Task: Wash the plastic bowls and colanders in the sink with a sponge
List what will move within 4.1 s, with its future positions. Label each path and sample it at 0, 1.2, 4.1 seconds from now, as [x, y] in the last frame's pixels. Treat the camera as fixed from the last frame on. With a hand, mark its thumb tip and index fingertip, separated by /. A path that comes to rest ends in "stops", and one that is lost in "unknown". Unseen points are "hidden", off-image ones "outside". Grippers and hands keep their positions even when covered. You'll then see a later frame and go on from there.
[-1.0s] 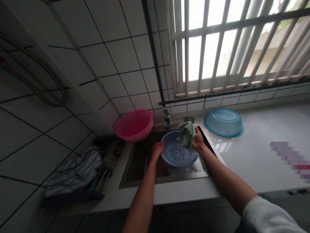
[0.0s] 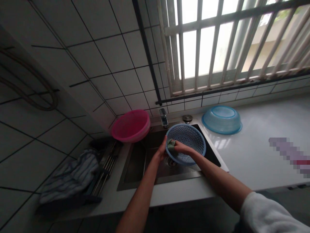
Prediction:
green sponge cloth: [171, 146] [168, 145] [177, 134]
left hand: [166, 137]/[175, 144] [164, 135]/[172, 137] [169, 136]/[176, 137]
right hand: [170, 150]/[169, 148] [167, 148]/[166, 146] [174, 135]/[174, 134]

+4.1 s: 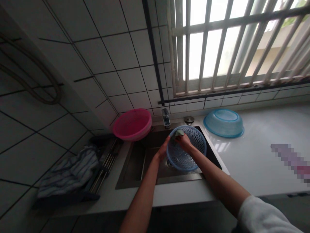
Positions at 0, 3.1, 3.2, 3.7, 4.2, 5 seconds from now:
blue plastic colander: [186, 148] [187, 149] [187, 149] [185, 149] [183, 143] [187, 148]
green sponge cloth: [179, 135] [177, 137] [179, 136] [173, 140] [169, 148] [173, 139]
right hand: [176, 135]/[175, 135] [176, 137]/[174, 136] [178, 136]/[176, 134] [173, 142]/[171, 141] [170, 150]/[167, 149] [174, 140]/[172, 139]

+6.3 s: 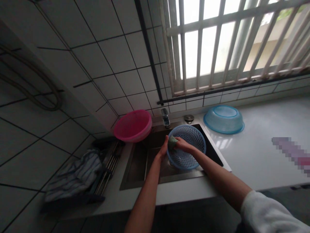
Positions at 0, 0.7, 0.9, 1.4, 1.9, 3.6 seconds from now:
green sponge cloth: [174, 140] [171, 145] [178, 133] [175, 137] [172, 144] [170, 155]

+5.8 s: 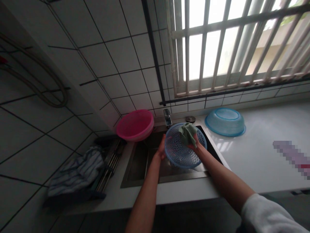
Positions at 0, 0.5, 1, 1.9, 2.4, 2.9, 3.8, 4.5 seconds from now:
green sponge cloth: hidden [184, 133] [173, 148] [177, 137] [176, 139] [174, 142] hidden [171, 152]

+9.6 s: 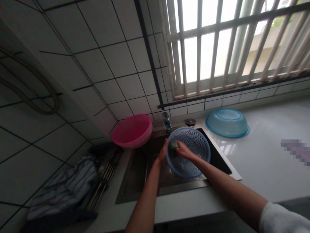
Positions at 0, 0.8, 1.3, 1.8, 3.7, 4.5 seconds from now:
green sponge cloth: [173, 146] [179, 138] [179, 139] [171, 151] [179, 136] hidden
right hand: [176, 149]/[174, 148] [179, 138]/[178, 139] [179, 141]/[177, 141] [175, 151]/[171, 151] [178, 136]/[175, 138] unknown

